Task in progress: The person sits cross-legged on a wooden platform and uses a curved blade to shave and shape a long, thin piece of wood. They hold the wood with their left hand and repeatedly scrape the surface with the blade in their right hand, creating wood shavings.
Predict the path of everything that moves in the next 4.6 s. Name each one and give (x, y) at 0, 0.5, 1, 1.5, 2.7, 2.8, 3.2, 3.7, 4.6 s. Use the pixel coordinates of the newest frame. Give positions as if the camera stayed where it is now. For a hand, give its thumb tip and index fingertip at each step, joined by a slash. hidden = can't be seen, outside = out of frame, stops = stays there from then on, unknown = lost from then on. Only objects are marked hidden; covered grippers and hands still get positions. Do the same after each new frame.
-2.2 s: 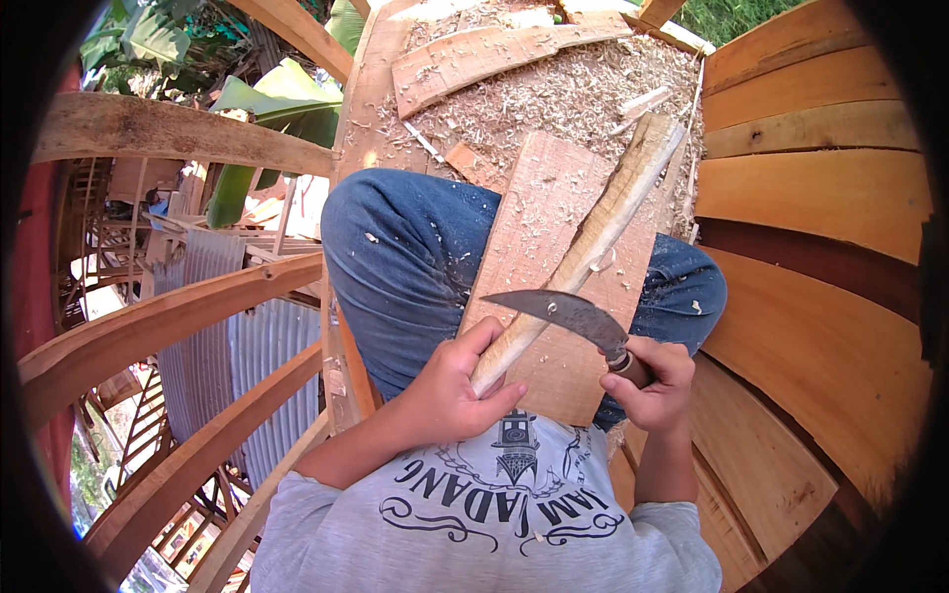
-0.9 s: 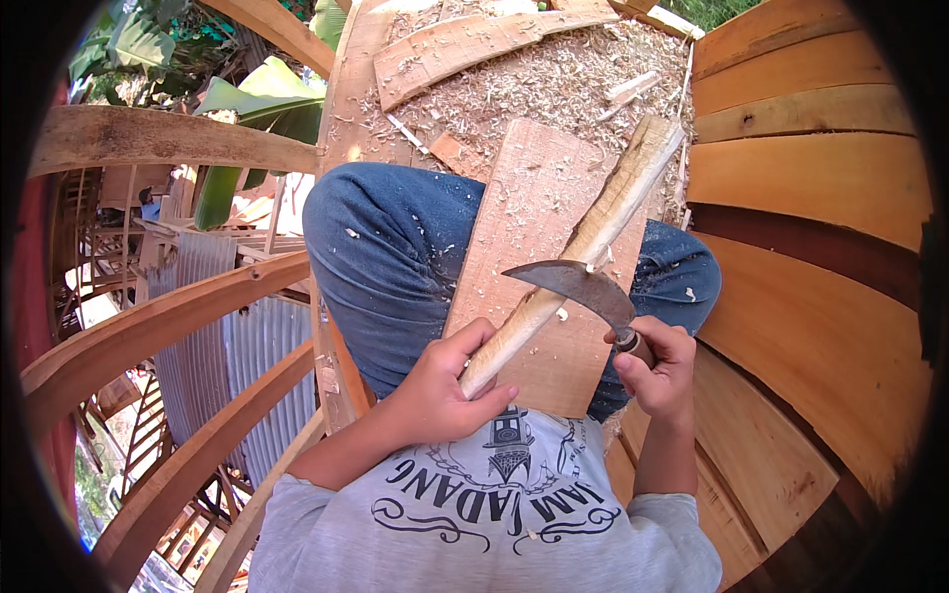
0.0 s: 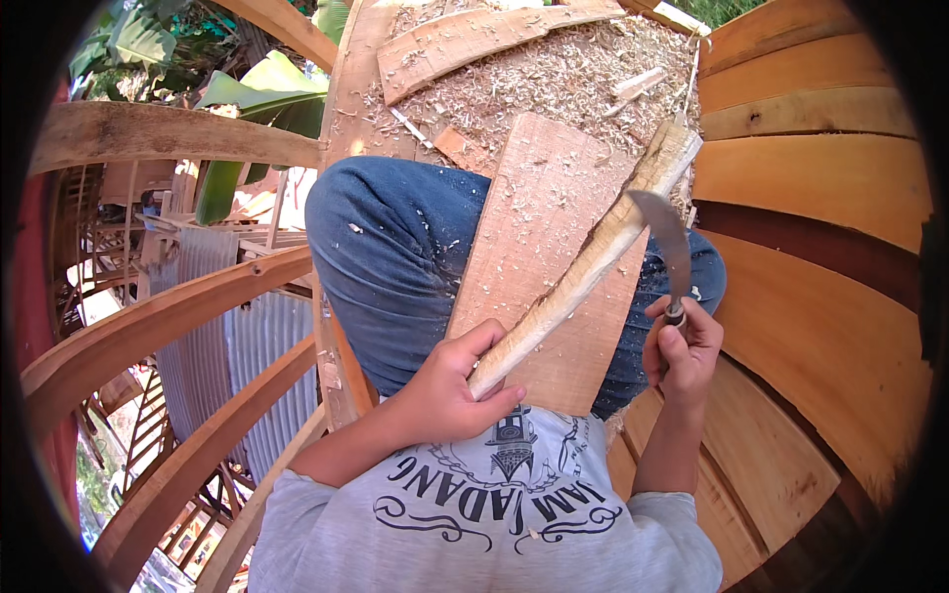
long bark-edged wood strip: (596, 256) (580, 238) (585, 226) (586, 231) (559, 218) (585, 227) (579, 229) (613, 292) (535, 210)
curved knife with wooden handle: (673, 249) (604, 265) (571, 307) (666, 267) (708, 224) (569, 305) (606, 265) (749, 190) (629, 272)
left hand: (523, 390)/(512, 359) (525, 378)/(506, 343) (526, 365)/(497, 324) (522, 375)/(492, 333) (516, 368)/(490, 330) (524, 365)/(500, 326) (521, 360)/(497, 325) (519, 380)/(499, 345) (503, 349)/(492, 324)
right hand: (631, 353)/(629, 328) (616, 342)/(610, 329) (578, 335)/(616, 338) (651, 298)/(675, 317) (687, 255)/(700, 289) (599, 316)/(645, 323) (597, 297)/(651, 311) (722, 218)/(718, 262) (633, 296)/(666, 314)

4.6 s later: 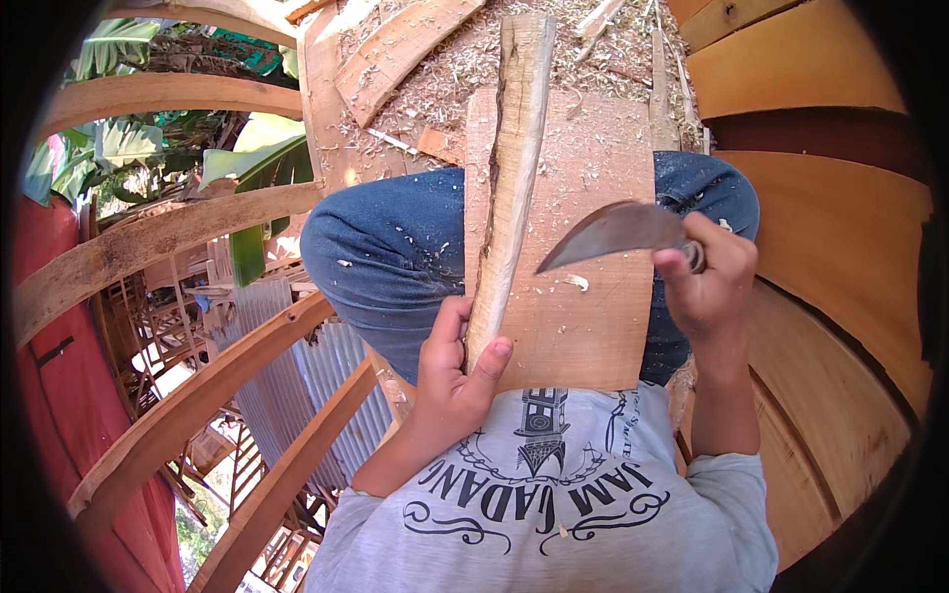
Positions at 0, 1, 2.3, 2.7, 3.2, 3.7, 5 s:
long bark-edged wood strip: (509, 190) (532, 202) (547, 209) (594, 231) (499, 133) (519, 152) (530, 169)
curved knife with wooden handle: (630, 227) (537, 260) (637, 125) (685, 133) (625, 180) (651, 138) (505, 274)
left hand: (511, 344)/(499, 319) (515, 344)/(509, 319) (543, 387)/(519, 354) (550, 398)/(532, 364) (464, 296)/(443, 264) (450, 272)/(441, 245) (446, 279)/(440, 257)
right hand: (635, 256)/(690, 264) (554, 273)/(617, 259) (622, 178)/(651, 207) (670, 174)/(674, 220) (611, 241)/(640, 224) (653, 236)/(645, 196) (583, 289)/(568, 256)

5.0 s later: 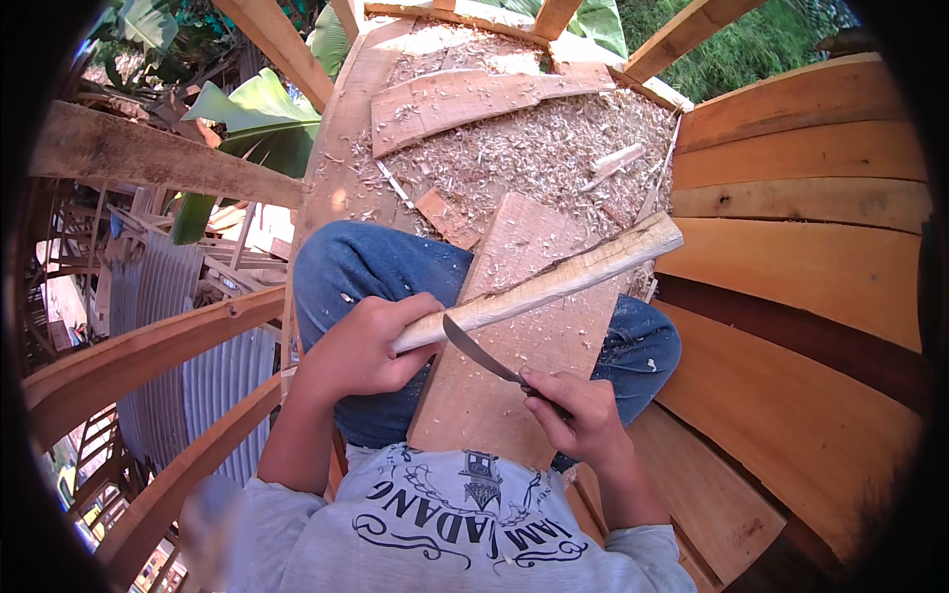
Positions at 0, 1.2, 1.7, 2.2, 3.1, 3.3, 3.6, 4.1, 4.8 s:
long bark-edged wood strip: (541, 286) (541, 284) (538, 283) (535, 281) (527, 236) (530, 240) (544, 250) (552, 287) (574, 341)
curved knife with wooden handle: (486, 360) (583, 311) (616, 314) (538, 320) (624, 299) (565, 337) (529, 360) (577, 349) (736, 286)
left hand: (434, 348)/(438, 328) (431, 344)/(436, 317) (430, 343)/(436, 316) (430, 344)/(436, 317) (457, 351)/(441, 323) (471, 369)/(448, 334) (487, 394)/(463, 357) (500, 425)/(472, 390) (500, 458)/(481, 423)
right hand: (546, 390)/(547, 363) (600, 386)/(613, 353) (595, 389)/(608, 355) (556, 392)/(560, 358) (584, 358)/(602, 341) (558, 368)/(578, 366) (539, 383)/(578, 385) (583, 374)/(618, 386) (716, 313)/(701, 345)

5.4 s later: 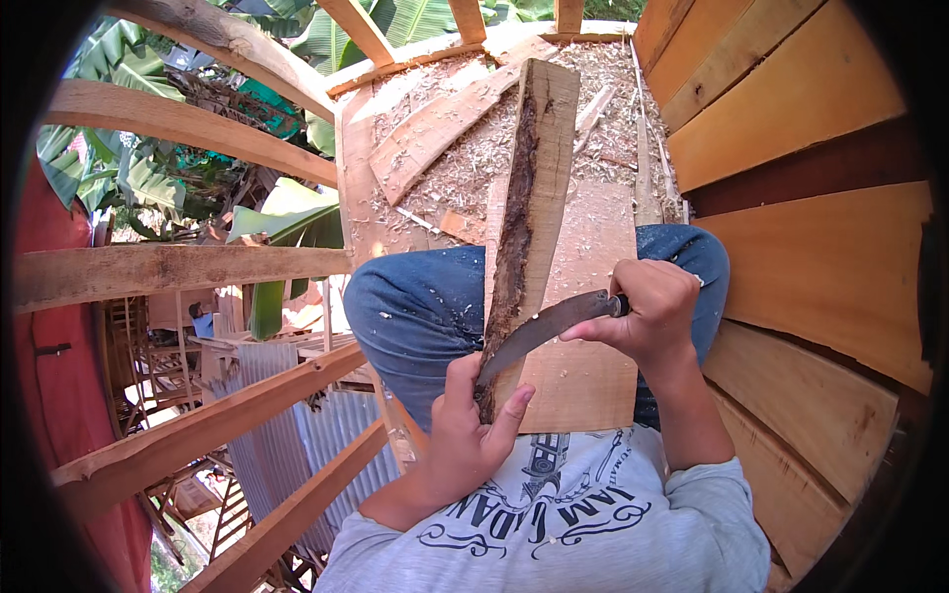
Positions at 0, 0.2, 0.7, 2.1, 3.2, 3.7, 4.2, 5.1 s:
long bark-edged wood strip: (526, 234) (582, 282) (543, 243) (554, 265) (558, 263) (551, 256) (552, 264) (553, 255)
curved knife with wooden handle: (553, 320) (722, 157) (563, 305) (526, 361) (522, 376) (539, 324) (577, 256) (523, 357)
left hand: (527, 394)/(496, 361) (542, 414)/(518, 382) (537, 403)/(511, 370) (532, 395)/(517, 367) (534, 392)/(521, 369) (529, 391)/(517, 367) (534, 385)/(521, 361) (531, 384)/(521, 358)
right hand: (556, 331)/(641, 308) (706, 189)/(723, 231) (578, 295)/(658, 282) (545, 363)/(605, 332) (545, 373)/(588, 340) (554, 336)/(595, 320) (573, 278)/(611, 287) (547, 346)/(583, 319)

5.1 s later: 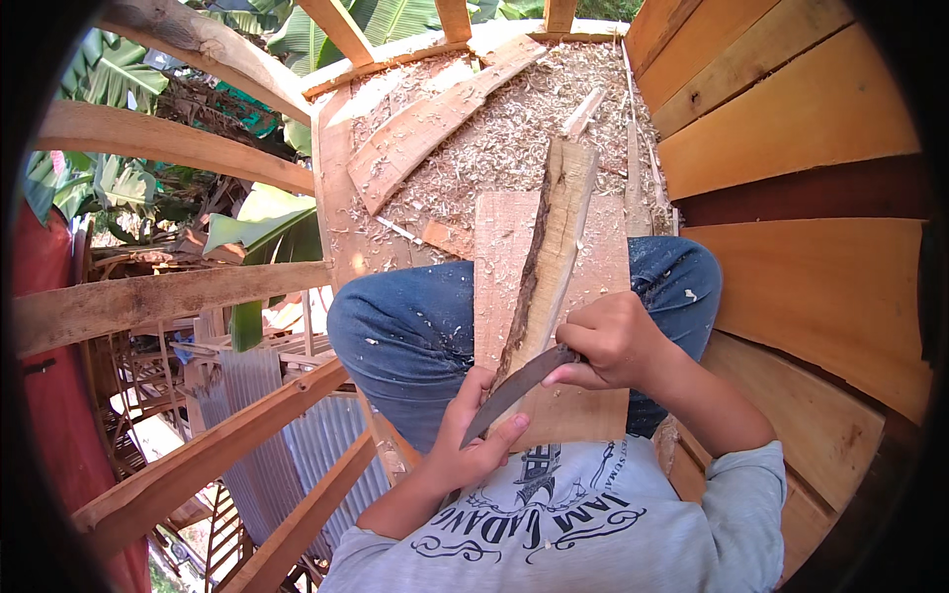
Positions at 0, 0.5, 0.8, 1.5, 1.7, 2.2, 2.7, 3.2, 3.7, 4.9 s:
long bark-edged wood strip: (547, 277) (562, 279) (611, 305) (540, 281) (546, 282) (558, 287) (545, 282) (544, 284) (540, 284) (556, 286)
curved knife with wooden handle: (517, 382) (557, 327) (534, 282) (573, 286) (599, 260) (576, 308) (669, 220) (529, 374) (513, 382) (536, 352)
left hand: (527, 410)/(515, 383) (531, 416)/(520, 383) (549, 432)/(540, 403) (522, 408)/(505, 383) (532, 411)/(512, 387) (533, 421)/(515, 394) (521, 422)/(503, 394) (519, 413)/(500, 386) (514, 409)/(499, 384) (529, 412)/(516, 379)
right hand: (543, 372)/(578, 341) (559, 339)/(590, 319) (562, 299)/(589, 286) (577, 310)/(625, 305) (601, 273)/(653, 274) (586, 315)/(635, 303) (667, 248)/(679, 281) (545, 366)/(607, 334) (526, 398)/(585, 364) (565, 332)/(607, 319)

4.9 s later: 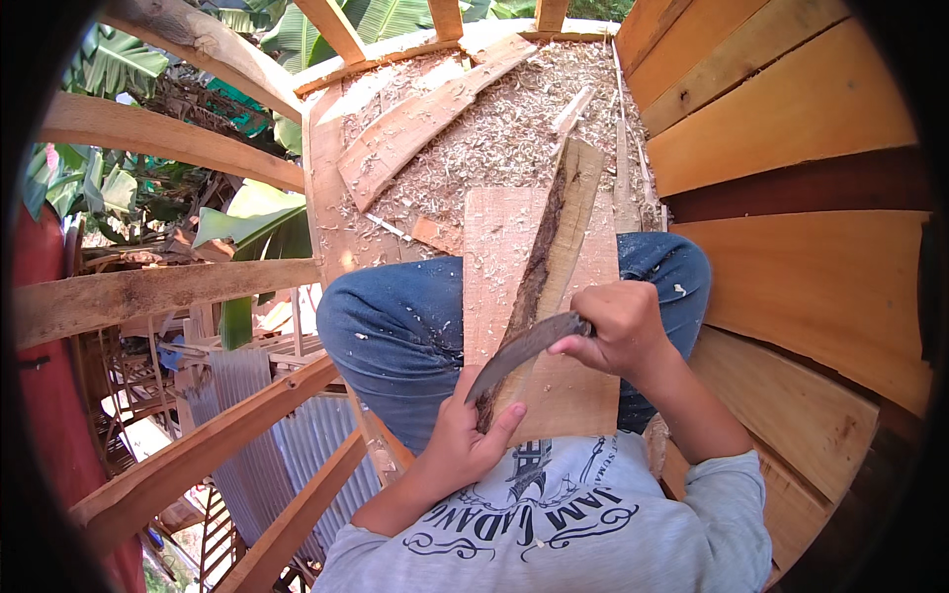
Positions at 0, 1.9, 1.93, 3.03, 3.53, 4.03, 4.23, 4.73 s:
long bark-edged wood strip: (546, 279) (560, 270) (561, 268) (571, 253) (570, 234) (561, 236) (615, 274) (558, 244)
curved knife with wooden handle: (526, 344) (543, 330) (548, 321) (584, 272) (642, 230) (551, 328) (682, 162) (551, 334)
left hand: (520, 406)/(506, 373) (536, 379)/(527, 396) (540, 382)/(530, 398) (546, 402)/(542, 403) (536, 406)/(531, 405) (533, 398)/(528, 386) (546, 422)/(537, 417) (531, 399)/(525, 387)
right hand: (555, 323)/(597, 312) (557, 347)/(598, 336) (560, 341)/(604, 331) (585, 287)/(638, 272) (632, 260)/(638, 291) (543, 341)/(616, 297) (663, 202)/(674, 233) (544, 356)/(614, 311)

